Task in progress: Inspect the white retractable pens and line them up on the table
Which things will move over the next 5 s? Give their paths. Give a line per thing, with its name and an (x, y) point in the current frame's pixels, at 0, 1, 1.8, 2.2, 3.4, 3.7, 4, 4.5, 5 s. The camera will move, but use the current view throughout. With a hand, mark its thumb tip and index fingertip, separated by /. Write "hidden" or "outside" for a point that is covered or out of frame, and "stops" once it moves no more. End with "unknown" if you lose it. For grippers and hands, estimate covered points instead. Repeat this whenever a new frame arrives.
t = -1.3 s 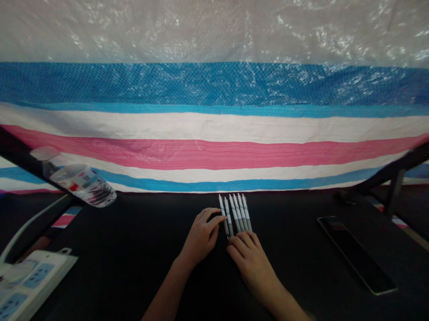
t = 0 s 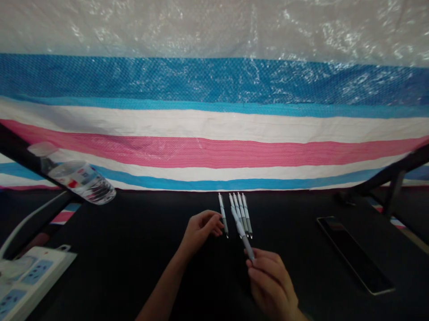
white retractable pen with gray grip: (243, 235) (220, 234) (220, 232) (224, 235) (219, 234) (219, 234) (219, 233) (209, 230) (210, 230)
left hand: (219, 216)/(223, 218) (221, 220)/(223, 221) (221, 218)/(223, 221) (227, 225)/(228, 229) (221, 216)/(222, 216) (219, 214)/(221, 215) (219, 214)/(221, 214) (201, 205)/(202, 203) (203, 206)/(205, 205)
right hand: (254, 273)/(246, 274) (223, 256)/(217, 274) (228, 251)/(216, 263) (226, 257)/(227, 276) (225, 253)/(218, 261) (226, 254)/(219, 261) (224, 256)/(221, 264) (220, 272)/(224, 273) (221, 270)/(225, 271)

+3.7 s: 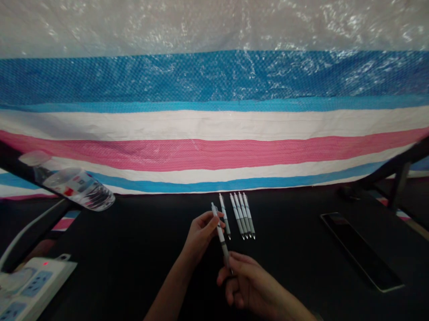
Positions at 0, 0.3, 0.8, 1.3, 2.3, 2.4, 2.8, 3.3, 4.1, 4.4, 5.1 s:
white retractable pen with gray grip: (221, 236) (220, 236) (211, 233) (212, 233) (223, 235) (223, 234) (220, 233) stops
left hand: (220, 216)/(222, 216) (220, 216)/(222, 215) (201, 207)/(203, 205) (203, 208)/(206, 207) (225, 219)/(226, 220) (225, 220)/(226, 220) (219, 215)/(222, 215) (220, 216)/(222, 214) (220, 216)/(223, 213) (220, 216)/(223, 213) (223, 218)/(214, 202)
right hand: (228, 257)/(222, 263) (227, 259)/(224, 267) (223, 276)/(228, 276) (224, 273)/(228, 273) (228, 261)/(233, 268) (227, 260)/(231, 269) (228, 258)/(230, 264) (224, 264)/(229, 268) (230, 251)/(229, 271) (229, 255)/(228, 269) (231, 249)/(223, 259)

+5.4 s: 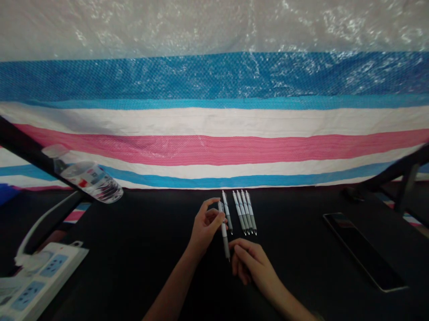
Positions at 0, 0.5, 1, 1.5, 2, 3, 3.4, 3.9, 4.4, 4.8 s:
white retractable pen with gray grip: (224, 230) (222, 230) (221, 224) (222, 217) (226, 213) (222, 210) stops
white retractable pen with gray grip: (239, 212) (239, 212) (239, 212) (239, 212) (239, 212) (238, 222) (248, 227) (220, 227) (221, 232) (223, 232)
left hand: (227, 214)/(220, 202) (223, 211)/(215, 200) (220, 210)/(213, 197) (223, 219)/(223, 200) (223, 234)/(237, 219) (231, 231)/(237, 224) (225, 217)/(227, 209) (219, 213)/(219, 212) (220, 218)/(222, 218) (223, 218)/(223, 219)
right hand: (231, 244)/(224, 253) (231, 246)/(226, 255) (225, 255)/(229, 267) (230, 247)/(226, 251) (243, 244)/(231, 232) (233, 250)/(234, 254) (257, 242)/(252, 239) (229, 258)/(231, 245) (229, 257)/(228, 278) (229, 255)/(229, 277)

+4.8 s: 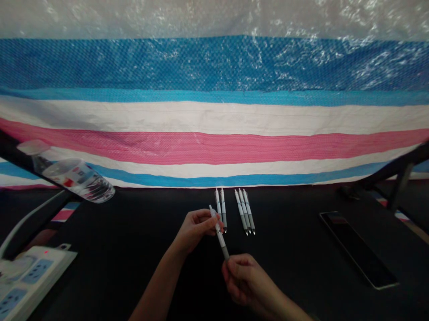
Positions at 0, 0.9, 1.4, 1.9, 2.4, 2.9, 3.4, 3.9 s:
white retractable pen with gray grip: (219, 234) (217, 237) (217, 237) (217, 238) (216, 237) (208, 233) (217, 237) (216, 238)
left hand: (219, 219)/(220, 219) (216, 216)/(217, 216) (216, 215)/(217, 214) (216, 215)/(217, 214) (213, 211)/(214, 210) (199, 202)/(201, 201) (218, 220)/(216, 220) (218, 222)/(217, 223)
right hand: (225, 257)/(225, 279) (224, 259)/(219, 264) (223, 259)/(218, 263) (224, 257)/(219, 265) (220, 275)/(223, 272) (218, 283)/(224, 276) (222, 265)/(229, 266) (222, 265)/(226, 273)

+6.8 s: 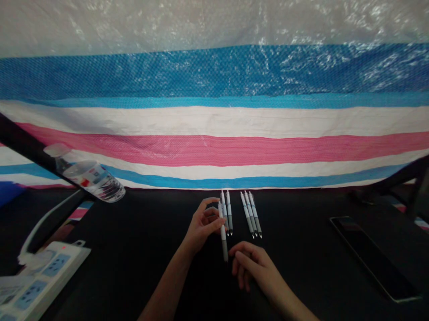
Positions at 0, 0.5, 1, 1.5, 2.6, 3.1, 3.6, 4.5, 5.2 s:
white retractable pen with gray grip: (223, 231) (221, 231) (220, 226) (217, 219) (225, 215) stops
white retractable pen with gray grip: (247, 214) (247, 214) (247, 214) (247, 214) (247, 214) (243, 216) (223, 227) (222, 239) (221, 245)
left hand: (225, 220)/(220, 202) (224, 216)/(217, 201) (221, 213)/(214, 199) (216, 209)/(209, 195) (217, 223)/(224, 206) (215, 219)/(218, 204) (217, 209)/(220, 207) (220, 222)/(225, 215) (219, 222)/(227, 213)
right hand: (232, 251)/(228, 258) (231, 254)/(228, 259) (231, 254)/(228, 259) (231, 254)/(227, 261) (250, 238)/(253, 238) (249, 234)/(252, 242) (238, 246)/(243, 258) (233, 252)/(221, 270) (229, 262)/(223, 275)

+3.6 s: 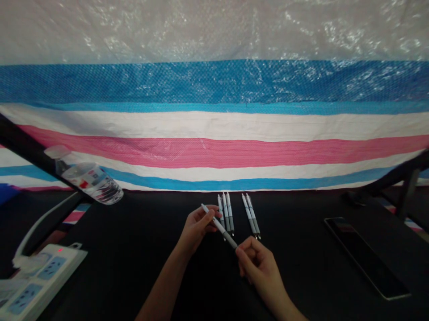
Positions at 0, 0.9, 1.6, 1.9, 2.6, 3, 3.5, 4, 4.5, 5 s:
white retractable pen with gray grip: (221, 227) (220, 240) (219, 245) (218, 246) (218, 248) (221, 247) (219, 245) (214, 238) (222, 245) (218, 245)
left hand: (215, 210)/(218, 209) (217, 223)/(223, 217) (217, 223)/(224, 214) (218, 225)/(226, 215) (219, 224)/(227, 214) (220, 225)/(224, 220) (216, 218)/(220, 214) (205, 206)/(206, 200) (222, 227)/(223, 226) (218, 223)/(222, 220)
right hand: (236, 246)/(240, 258) (230, 253)/(218, 271) (226, 262)/(220, 276) (224, 269)/(221, 277) (224, 270)/(218, 280) (222, 280)/(226, 279) (223, 283)/(226, 282) (220, 294)/(226, 288) (224, 278)/(228, 278) (225, 264)/(222, 271)

